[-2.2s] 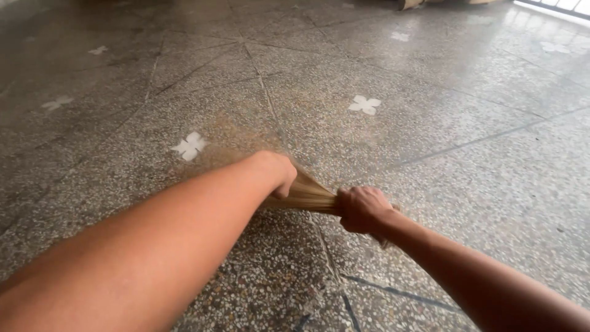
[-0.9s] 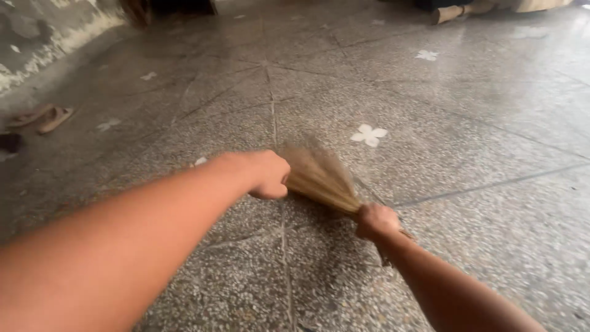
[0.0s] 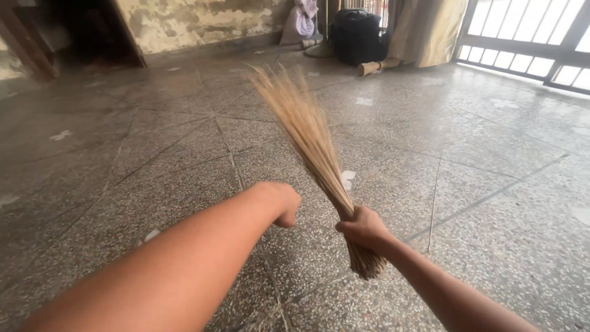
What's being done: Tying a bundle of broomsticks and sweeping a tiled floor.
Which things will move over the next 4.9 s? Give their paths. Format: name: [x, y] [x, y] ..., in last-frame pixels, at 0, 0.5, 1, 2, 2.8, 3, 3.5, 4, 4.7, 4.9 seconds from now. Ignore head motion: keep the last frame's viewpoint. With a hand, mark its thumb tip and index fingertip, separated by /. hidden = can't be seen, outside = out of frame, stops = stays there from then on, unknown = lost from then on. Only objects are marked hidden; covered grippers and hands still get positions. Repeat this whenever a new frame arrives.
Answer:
straw broom bundle: [323, 171] [360, 219] [307, 237] [272, 229] [307, 195] [266, 206] [239, 190] [230, 187] [241, 209] [249, 152]
left hand: [288, 222]/[286, 214] [279, 224]/[281, 215] [246, 250]/[246, 240] [243, 256]/[234, 251] [230, 195]/[223, 195] [227, 197]/[222, 189] [235, 221]/[236, 213] [238, 221]/[242, 214] [217, 220]/[213, 216] [239, 199]/[226, 201]
right hand: [342, 232]/[349, 226] [393, 256]/[395, 256] [349, 266]/[346, 265] [316, 234]/[315, 228] [320, 225]/[323, 220] [303, 221]/[307, 223] [278, 219]/[284, 215] [265, 223]/[263, 222] [278, 231]/[284, 229] [256, 197]/[263, 194]

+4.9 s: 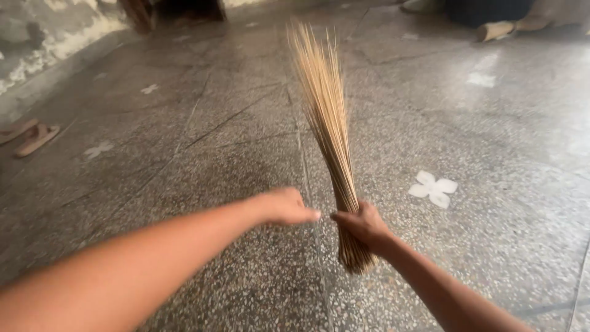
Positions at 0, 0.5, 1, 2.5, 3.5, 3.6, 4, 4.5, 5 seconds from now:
straw broom bundle: [335, 157] [311, 114] [328, 105] [297, 123] [376, 128] [410, 123] outside outside outside
single long thin broom stick: [580, 281] [580, 281] [580, 281] [580, 281] [580, 281] [580, 281] [580, 281] outside outside
left hand: [315, 224]/[298, 217] [369, 198]/[356, 192] [370, 149]/[356, 146] [345, 169]/[338, 173] [409, 187]/[402, 190] [437, 184]/[430, 189] [584, 209]/[573, 213] outside outside
right hand: [334, 216]/[342, 212] [325, 207]/[332, 208] [328, 190]/[337, 183] [328, 224]/[343, 212] [384, 235]/[394, 212] [410, 241]/[420, 207] [582, 299]/outside outside outside

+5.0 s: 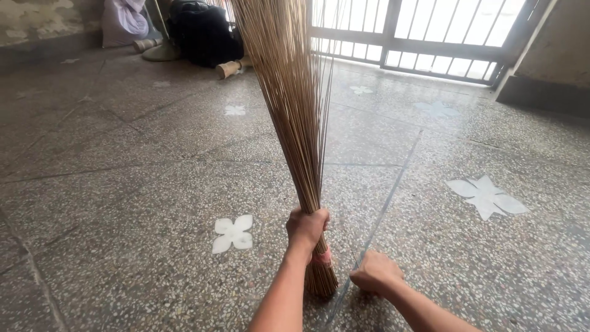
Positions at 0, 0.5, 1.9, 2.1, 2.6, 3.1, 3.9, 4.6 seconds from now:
straw broom bundle: [299, 152] [300, 151] [311, 161] [318, 162] [332, 157] [346, 147] [281, 129] [286, 151]
single long thin broom stick: [362, 194] [377, 147] [343, 159] [351, 164] [365, 154] [375, 145] hidden hidden
left hand: [325, 217]/[323, 223] [324, 217]/[321, 222] [331, 212]/[329, 221] [341, 213]/[331, 221] [356, 199]/[344, 213] [371, 170]/[358, 188] [314, 129]/[314, 143] [312, 139]/[323, 193]
right hand: [368, 277]/[371, 280] [343, 227]/[341, 222] [336, 240]/[335, 242] [337, 250]/[337, 252] [347, 236]/[348, 237] [358, 222]/[359, 220] [347, 213]/[355, 199] [372, 198]/[372, 190]

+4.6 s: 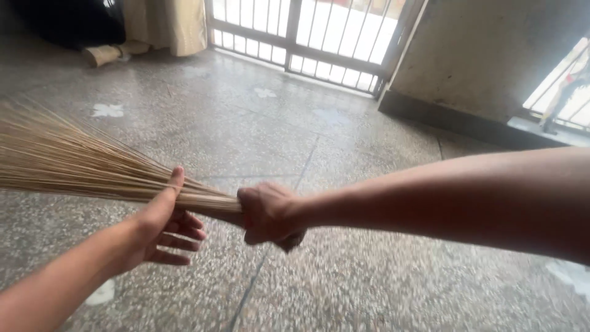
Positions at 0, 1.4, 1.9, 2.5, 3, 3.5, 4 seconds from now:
straw broom bundle: [138, 183] [141, 217] [171, 210] [172, 223] [61, 256] [64, 252] [70, 235]
left hand: [175, 167]/[194, 232] [150, 262]/[127, 270] [167, 244]/[156, 243] [161, 248]/[154, 228] [136, 245]/[170, 222] [102, 249]/[130, 220] outside/[21, 262]
right hand: [255, 230]/[256, 221] [235, 228]/[212, 215] [254, 215]/[241, 207] [242, 217]/[233, 210] [213, 226]/[206, 226] [195, 236]/[192, 227] [173, 222]/[164, 216]

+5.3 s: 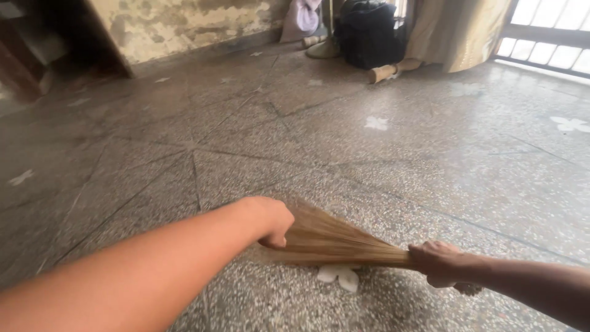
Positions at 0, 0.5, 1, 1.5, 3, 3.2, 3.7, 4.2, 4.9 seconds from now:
straw broom bundle: [350, 247] [352, 218] [308, 220] [300, 194] [284, 193] [300, 163] [307, 143] [295, 134] [271, 142]
left hand: [280, 239]/[275, 229] [278, 226]/[276, 218] [277, 214]/[281, 205] [265, 206]/[271, 207] [247, 165]/[245, 163] [242, 165]/[240, 164] [235, 153]/[235, 152] [256, 140]/[258, 136] [203, 135]/[204, 134]
right hand: [426, 266]/[419, 261] [408, 246]/[401, 245] [355, 238]/[346, 221] [353, 211]/[346, 204] [331, 186]/[329, 188] [337, 177]/[331, 174] [331, 162]/[328, 159] [318, 150]/[303, 142] [305, 154]/[305, 151]

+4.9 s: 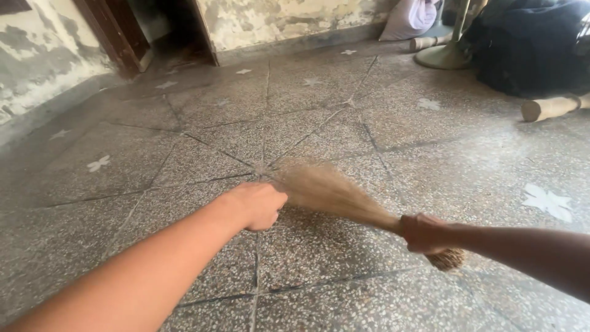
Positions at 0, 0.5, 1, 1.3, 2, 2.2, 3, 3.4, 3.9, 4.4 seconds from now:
straw broom bundle: [360, 207] [362, 201] [356, 217] [389, 178] [361, 194] [392, 159] [402, 178] [409, 155] [427, 153] [426, 157]
left hand: [270, 214]/[273, 207] [301, 205]/[297, 201] [302, 181]/[304, 179] [307, 162]/[307, 159] [302, 160]/[303, 159] [299, 161]/[297, 158] [370, 122]/[367, 117] [393, 116]/[390, 113] [418, 108]/[416, 107] [405, 108]/[403, 107]
right hand: [411, 241]/[410, 234] [413, 229]/[408, 222] [417, 223]/[411, 221] [433, 215]/[430, 214] [413, 199]/[412, 201] [436, 192]/[431, 191] [455, 194]/[452, 191] [460, 180]/[460, 184] [485, 178]/[484, 177] [485, 180]/[483, 180]

